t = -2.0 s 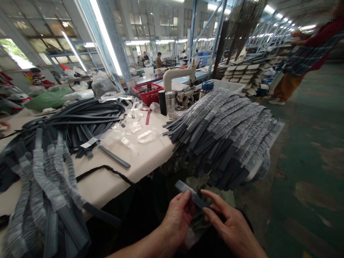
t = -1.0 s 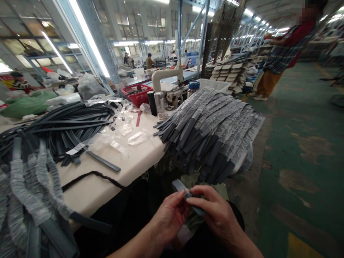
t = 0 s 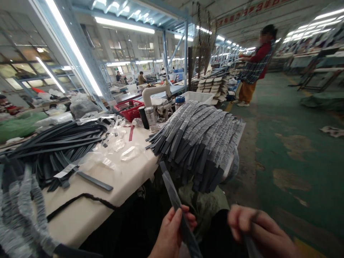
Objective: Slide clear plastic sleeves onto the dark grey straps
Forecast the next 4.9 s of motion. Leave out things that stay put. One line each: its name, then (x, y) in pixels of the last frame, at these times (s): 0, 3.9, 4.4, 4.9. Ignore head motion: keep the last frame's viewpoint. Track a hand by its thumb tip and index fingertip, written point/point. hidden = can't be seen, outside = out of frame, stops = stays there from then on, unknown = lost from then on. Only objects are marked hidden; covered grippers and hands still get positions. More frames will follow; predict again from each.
dark grey strap: (90, 179) (162, 174) (199, 225) (218, 227)
clear plastic sleeve: hidden (141, 139) (167, 194) (160, 215)
left hand: (182, 207)/(187, 210) (146, 139)/(146, 133) (166, 181)/(166, 175) (165, 198)/(165, 194)
right hand: (242, 219)/(238, 231) (171, 229)/(161, 198) unknown

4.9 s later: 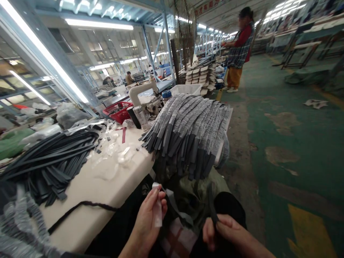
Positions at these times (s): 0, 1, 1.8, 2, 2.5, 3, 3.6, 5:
dark grey strap: (212, 208) (179, 218) (190, 210) (193, 209) (189, 219) (197, 224) (193, 214) (188, 229)
clear plastic sleeve: (157, 208) (154, 215) (156, 202) (144, 198) (149, 196) (159, 197) (151, 193) (170, 209)
left hand: (161, 191)/(161, 187) outside (163, 210)/(165, 215) (152, 197)/(153, 198) (154, 195)/(155, 194) (167, 202)/(170, 202) (160, 198)/(162, 196) (160, 192)/(162, 191)
right hand: (210, 223)/(207, 242) (156, 186)/(153, 195) (162, 187)/(159, 188) (177, 195)/(175, 199) (185, 219)/(191, 233) (179, 214)/(184, 228) (178, 210)/(174, 198) (185, 231)/(170, 221)

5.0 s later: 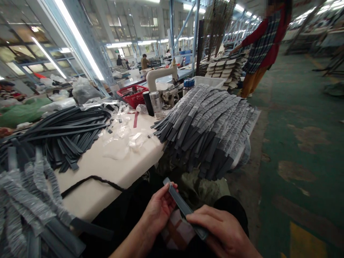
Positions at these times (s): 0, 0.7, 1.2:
clear plastic sleeve: (182, 204) (199, 226) (196, 224)
left hand: (169, 184)/(172, 183) (171, 182)/(175, 182) (195, 197)/(202, 205)

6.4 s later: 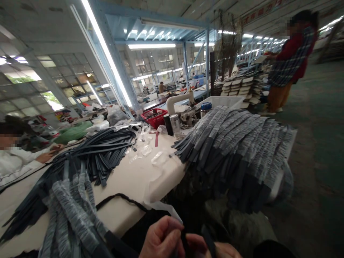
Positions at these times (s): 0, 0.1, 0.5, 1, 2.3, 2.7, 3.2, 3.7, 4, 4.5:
dark grey strap: hidden (202, 242) (214, 226) (205, 214) outside outside outside (225, 244) outside outside
clear plastic sleeve: (168, 210) (175, 216) (200, 242) (203, 241) (193, 227) (194, 229) (193, 228) (185, 216) (181, 213) (186, 212)
left hand: (178, 225)/(181, 229) (190, 238)/(192, 246) (205, 253)/(206, 252) outside (194, 225)/(199, 231) (194, 225)/(199, 231) (188, 219)/(190, 221) (182, 213)/(183, 212) (191, 219)/(194, 222) (192, 217)/(196, 220)

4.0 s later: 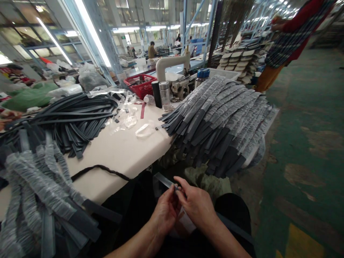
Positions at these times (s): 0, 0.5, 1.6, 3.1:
dark grey strap: (215, 214) (215, 211) (215, 229) (202, 227)
clear plastic sleeve: (164, 181) (169, 180) (195, 209) (199, 219)
left hand: (173, 185)/(176, 187) (174, 183)/(177, 185) (171, 181)/(172, 182) (196, 196)/(200, 200)
right hand: (181, 190)/(176, 177) (182, 190)/(177, 176) outside/(214, 241) unknown

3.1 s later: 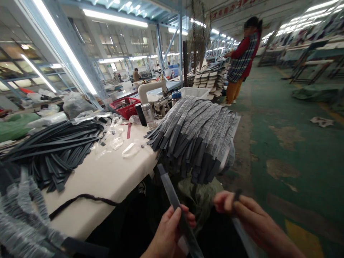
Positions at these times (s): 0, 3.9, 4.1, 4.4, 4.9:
clear plastic sleeve: (131, 150) (131, 150) (131, 148) (126, 162) (133, 158)

